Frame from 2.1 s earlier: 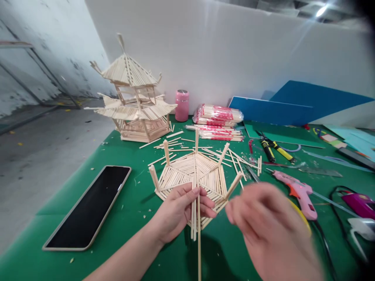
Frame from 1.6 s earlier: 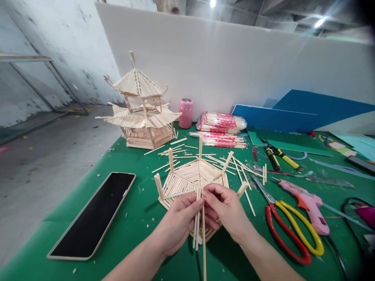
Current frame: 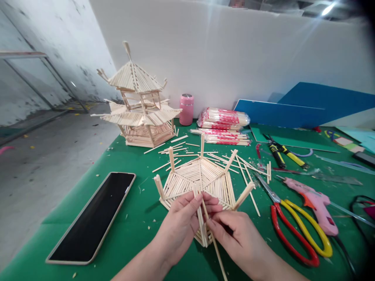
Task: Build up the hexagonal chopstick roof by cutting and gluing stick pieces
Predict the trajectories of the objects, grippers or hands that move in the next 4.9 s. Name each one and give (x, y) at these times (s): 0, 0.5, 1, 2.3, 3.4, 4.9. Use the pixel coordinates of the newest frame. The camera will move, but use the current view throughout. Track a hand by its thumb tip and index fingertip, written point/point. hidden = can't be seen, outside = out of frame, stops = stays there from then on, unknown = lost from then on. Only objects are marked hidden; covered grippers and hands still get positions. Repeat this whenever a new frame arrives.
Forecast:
bundle of short wooden sticks: (200, 217) (200, 216) (200, 217) (203, 217) (231, 256) (203, 215)
long wooden chopstick: (213, 238) (210, 232) (208, 232) (214, 255) (239, 268) (205, 222)
left hand: (203, 195)/(210, 199) (202, 194)/(210, 196) (204, 197)/(212, 198) (208, 198)/(217, 201) (216, 246)/(243, 233) (208, 207)/(215, 212)
right hand: (211, 223)/(218, 241) (210, 226)/(216, 242) (208, 229)/(218, 245) (201, 224)/(213, 237) (224, 263)/outside (203, 198)/(204, 212)

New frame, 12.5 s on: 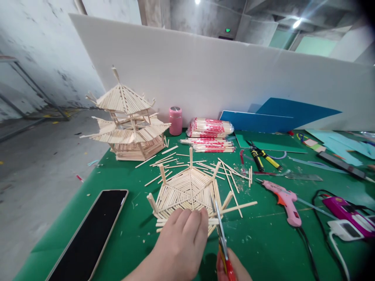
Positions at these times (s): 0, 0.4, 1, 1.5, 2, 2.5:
bundle of short wooden sticks: (186, 222) (204, 217) (199, 220) (201, 219) (206, 224) (201, 225)
left hand: (197, 233)/(208, 213) (198, 222)/(206, 222) (207, 220)/(198, 246) (205, 219)/(197, 244) (196, 236)/(209, 225) (205, 225)/(198, 252)

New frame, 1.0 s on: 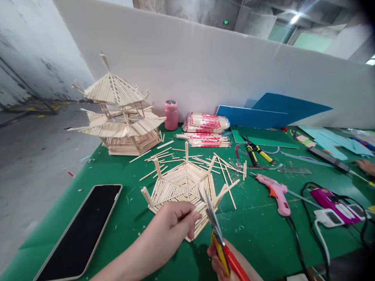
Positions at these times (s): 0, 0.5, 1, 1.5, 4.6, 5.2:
bundle of short wooden sticks: (193, 212) (195, 211) (200, 216) (195, 217) (187, 197) (209, 220)
long wooden chopstick: (214, 200) (214, 201) (218, 206) (215, 205) (201, 179) (226, 209)
red and yellow scissors: (220, 242) (219, 242) (220, 242) (219, 245) (258, 224) (271, 210)
left hand: (201, 212)/(192, 237) (199, 211)/(191, 235) (190, 227)/(203, 216) (199, 217)/(192, 243) (192, 197)/(186, 221) (217, 221)/(217, 239)
right hand: (212, 238)/(212, 253) (213, 240)/(211, 252) (211, 240)/(210, 254) (214, 236)/(209, 254) (251, 237)/(250, 220) (230, 207)/(223, 198)

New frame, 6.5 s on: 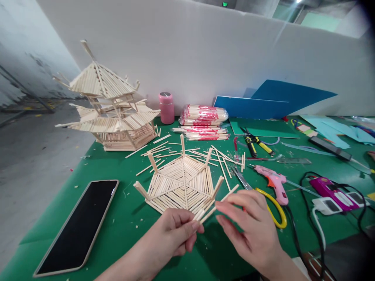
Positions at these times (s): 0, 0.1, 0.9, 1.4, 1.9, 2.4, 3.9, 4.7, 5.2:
bundle of short wooden sticks: (197, 219) (198, 223) (199, 232) (197, 228) (196, 224) (205, 220) hidden (204, 218) (165, 194)
long wooden chopstick: (214, 209) (212, 220) (210, 227) (222, 214) (232, 201) (225, 211) (230, 165) (241, 160) hidden
left hand: (206, 222)/(204, 237) (206, 224)/(205, 242) (207, 236)/(204, 256) (194, 276)/outside (205, 206)/(209, 216) (218, 218)/(216, 237) (209, 230)/(216, 225) (209, 218)/(213, 233) (172, 198)/(176, 202)
right hand: (224, 217)/(219, 210) (221, 217)/(209, 215) (216, 225)/(211, 224) (218, 268)/(227, 272) (217, 200)/(208, 195) (206, 210)/(202, 229) (227, 157)/(227, 164) (241, 169)/(232, 168) (221, 166)/(219, 162)

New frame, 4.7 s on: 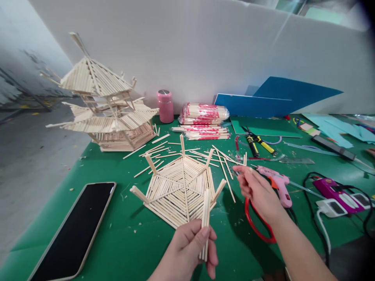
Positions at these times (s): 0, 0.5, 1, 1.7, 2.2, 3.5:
bundle of short wooden sticks: (206, 224) (164, 199) (172, 201) (162, 213) (167, 209) (196, 228)
left hand: (211, 224)/(215, 240) (172, 203)/(176, 207) (178, 206)/(183, 211) (166, 226)/(173, 227) (173, 221)/(176, 226) (203, 233)/(206, 240)
right hand: (245, 172)/(234, 170) (223, 167)/(220, 163) (237, 170)/(235, 164) (217, 202)/(214, 191) (226, 198)/(224, 185) (193, 220)/(189, 227)

